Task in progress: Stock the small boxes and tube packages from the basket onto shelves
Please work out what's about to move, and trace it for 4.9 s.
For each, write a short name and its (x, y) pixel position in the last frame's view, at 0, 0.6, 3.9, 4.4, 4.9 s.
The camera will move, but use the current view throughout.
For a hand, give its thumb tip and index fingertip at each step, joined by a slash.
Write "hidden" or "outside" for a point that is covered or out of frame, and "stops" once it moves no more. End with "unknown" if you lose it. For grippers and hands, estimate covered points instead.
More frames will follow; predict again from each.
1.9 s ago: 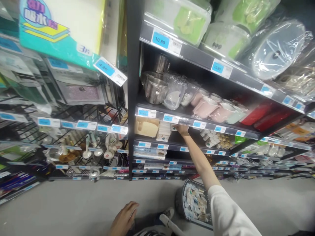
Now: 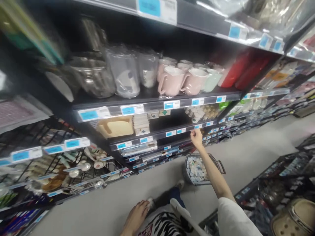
left hand: (147, 207)/(150, 203) (177, 185)/(176, 186) (180, 180)/(180, 180) (174, 200)/(175, 199) (133, 224)/(145, 219)
right hand: (193, 134)/(190, 134) (219, 183)/(216, 182) unknown

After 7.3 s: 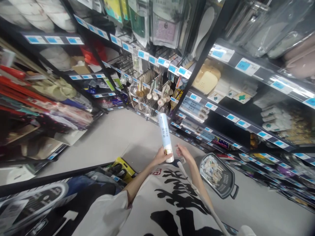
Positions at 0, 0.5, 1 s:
long white and blue tube package: (165, 137) (179, 151) (187, 152)
left hand: (173, 154)/(169, 148) (171, 155)/(175, 162) (181, 154)/(182, 157)
right hand: (176, 144)/(175, 146) (189, 137)/(190, 138) (196, 139)/(196, 141)

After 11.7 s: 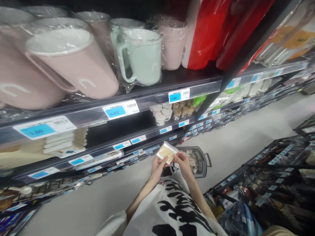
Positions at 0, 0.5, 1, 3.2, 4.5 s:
small toothpick pack with green clover: (167, 153) (168, 156) (170, 159) hidden (105, 123)
left hand: (168, 156)/(167, 153) (168, 159)/(168, 154) (167, 163)/(171, 155) unknown
right hand: (173, 155)/(176, 155) (176, 155)/(174, 153) (170, 161)/(168, 158) (166, 172)/(163, 171) (167, 174)/(164, 173)

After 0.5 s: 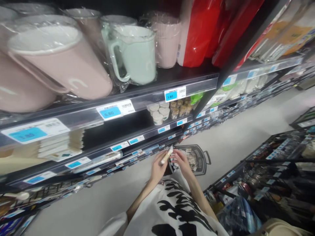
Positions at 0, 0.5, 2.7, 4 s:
small toothpick pack with green clover: (167, 155) (169, 158) hidden (102, 125)
right hand: (175, 155)/(173, 153) (170, 161)/(168, 157) (165, 172)/(162, 171) (167, 174)/(164, 173)

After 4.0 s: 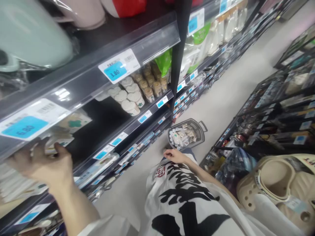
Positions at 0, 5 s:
left hand: (71, 147)/(61, 135) (153, 149)/(157, 145)
right hand: (165, 156)/(163, 156) (163, 149)/(163, 152)

